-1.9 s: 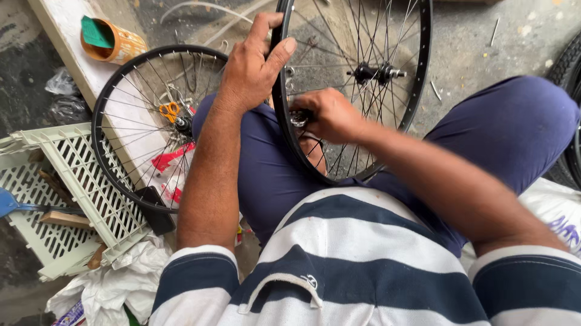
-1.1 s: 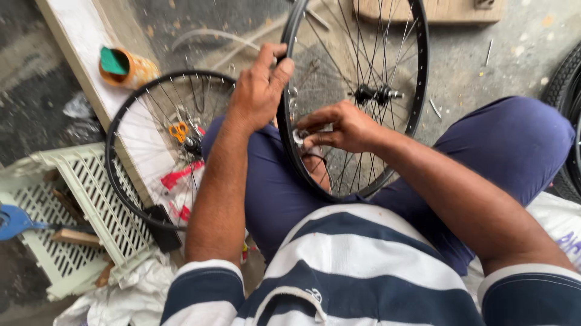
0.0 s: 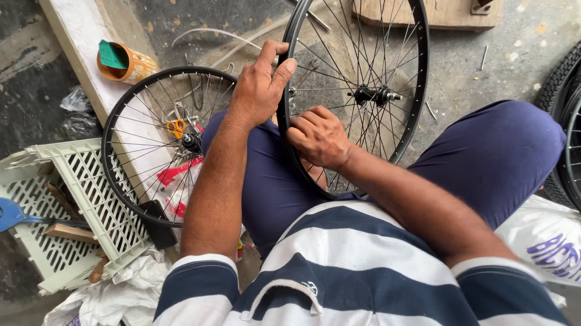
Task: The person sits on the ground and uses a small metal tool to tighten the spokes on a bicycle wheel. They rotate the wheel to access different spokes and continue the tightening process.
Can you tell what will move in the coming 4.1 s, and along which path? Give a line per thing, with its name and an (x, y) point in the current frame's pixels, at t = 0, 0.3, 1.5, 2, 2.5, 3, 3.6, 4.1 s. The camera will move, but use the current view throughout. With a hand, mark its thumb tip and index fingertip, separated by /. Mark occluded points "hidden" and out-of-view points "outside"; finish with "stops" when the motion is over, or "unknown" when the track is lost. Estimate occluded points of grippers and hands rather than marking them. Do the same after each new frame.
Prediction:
small round metal spoke wrench: (298, 134) (298, 132) (299, 139) (296, 129) (294, 119) (304, 125) (295, 121) (298, 122)
left hand: (293, 61)/(286, 52) (293, 60)/(286, 50) (293, 72)/(286, 61) (286, 47)/(279, 18) (280, 56)/(271, 36) (294, 43)/(288, 24) (294, 47)/(287, 32) (298, 47)/(291, 34)
right hand: (295, 139)/(297, 131) (305, 149)/(296, 125) (303, 152)/(295, 132) (303, 143)/(297, 133) (298, 127)/(297, 116) (299, 136)/(292, 109) (300, 135)/(292, 113) (303, 132)/(307, 116)

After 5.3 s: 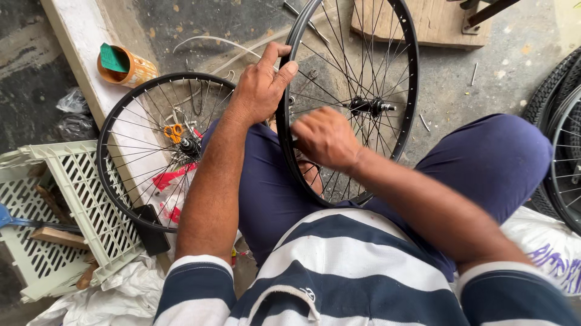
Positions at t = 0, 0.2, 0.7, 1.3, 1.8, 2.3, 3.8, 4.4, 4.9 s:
black spoked bicycle wheel: (358, 105) (357, 109) (362, 114) (356, 114) (354, 117) (354, 111) stops
small round metal spoke wrench: (294, 137) (292, 139) (289, 145) (289, 146) (289, 147) (289, 145) (287, 136) (296, 133) (293, 135)
left hand: (292, 66)/(286, 55) (287, 76)/(282, 55) (287, 81)/(278, 66) (285, 81)/(280, 63) (288, 79)/(281, 67) (289, 74)/(282, 63) (285, 71)/(278, 57) stops
right hand: (296, 148)/(298, 132) (302, 156)/(298, 142) (294, 157)/(282, 138) (293, 154)/(282, 135) (289, 158)/(291, 141) (291, 157)/(284, 143) (290, 141)/(287, 130) (292, 139)/(293, 129) (285, 137)/(293, 132)

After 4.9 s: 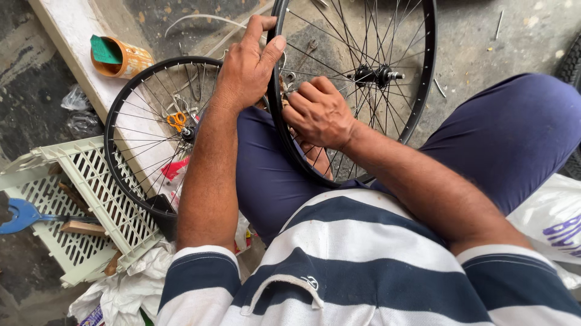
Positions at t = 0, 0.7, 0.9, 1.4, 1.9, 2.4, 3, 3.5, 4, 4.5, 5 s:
black spoked bicycle wheel: (362, 75) (362, 72) (362, 72) (360, 73) (362, 77) (361, 69) (363, 72) (364, 72) (364, 92) (353, 79) (355, 77)
small round metal spoke wrench: (298, 111) (294, 115) (291, 111) (290, 110) hidden hidden (285, 102) (294, 122) (304, 142) (299, 113) (291, 121)
left hand: (283, 36)/(275, 23) (283, 38)/(275, 24) (283, 36)/(275, 22) (283, 37)/(274, 23) (284, 37)/(275, 22) (280, 33)/(271, 17) (279, 41)/(270, 25) (282, 39)/(272, 24) (311, 7)/outside (279, 44)/(269, 19) (277, 42)/(268, 24)
right hand: (290, 114)/(298, 108) (294, 133)/(289, 107) (294, 123)/(297, 108) (290, 116)/(285, 102) (298, 132)/(284, 111) (295, 126)/(288, 114) (295, 123)/(292, 114) (291, 125)/(288, 112) (304, 150)/(303, 138) (301, 124)/(304, 114) (294, 124)/(290, 110)

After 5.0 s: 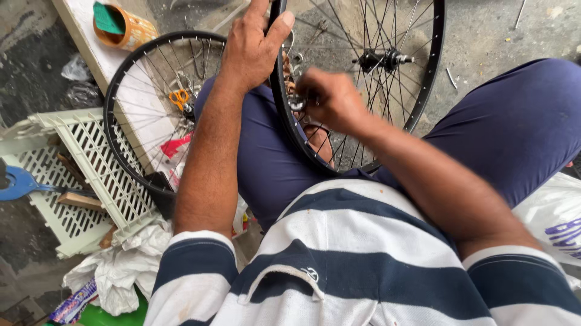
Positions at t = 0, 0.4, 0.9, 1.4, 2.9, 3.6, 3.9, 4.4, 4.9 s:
left hand: (288, 17)/outside (289, 19)/outside (288, 18)/outside (288, 18)/outside (294, 12)/(285, 4) (295, 11)/outside (293, 7)/outside (296, 12)/outside (294, 15)/(288, 2)
right hand: (300, 107)/(297, 91) (296, 112)/(295, 95) (292, 113)/(284, 91) (290, 109)/(294, 93) (298, 114)/(299, 97) (299, 114)/(298, 95) (304, 115)/(298, 97) (300, 120)/(304, 99) (302, 126)/(296, 99)

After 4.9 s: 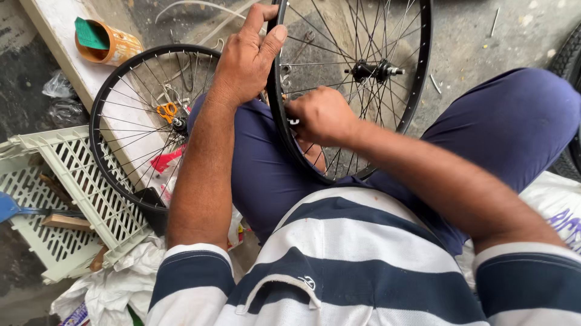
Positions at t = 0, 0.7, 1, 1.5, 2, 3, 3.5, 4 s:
small round metal spoke wrench: (293, 120) (289, 108) (288, 107) (296, 111) (294, 109) (289, 106) (290, 104) (304, 117)
left hand: (283, 31)/(276, 18) (279, 25)/(274, 10) (279, 25)/(274, 10) (279, 27)/(272, 13) (278, 24)/(271, 7) (280, 25)/(274, 7) (284, 29)/(270, 2) (276, 6)/(270, 20)
right hand: (294, 136)/(287, 110) (295, 118)/(292, 106) (289, 114)/(283, 99) (299, 116)/(298, 104) (292, 118)/(297, 105) (296, 113)/(287, 99) (287, 118)/(291, 102) (305, 127)/(303, 116)

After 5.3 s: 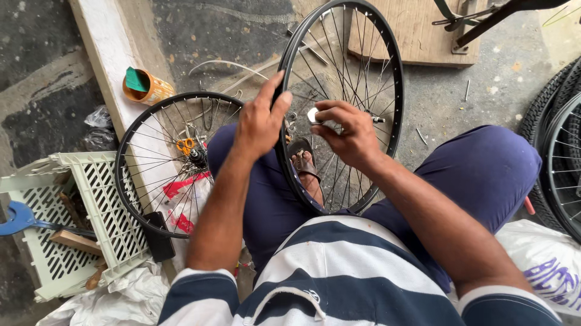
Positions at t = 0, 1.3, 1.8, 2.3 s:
small round metal spoke wrench: (314, 116) (291, 155) (289, 152) hidden
left hand: (288, 93)/(281, 72) (296, 67)/(290, 49) (288, 60)/(289, 59) (290, 58)/(291, 58)
right hand: (311, 132)/(316, 124) (296, 165)/(288, 146) (292, 158)/(291, 144) (286, 156)/(287, 147)

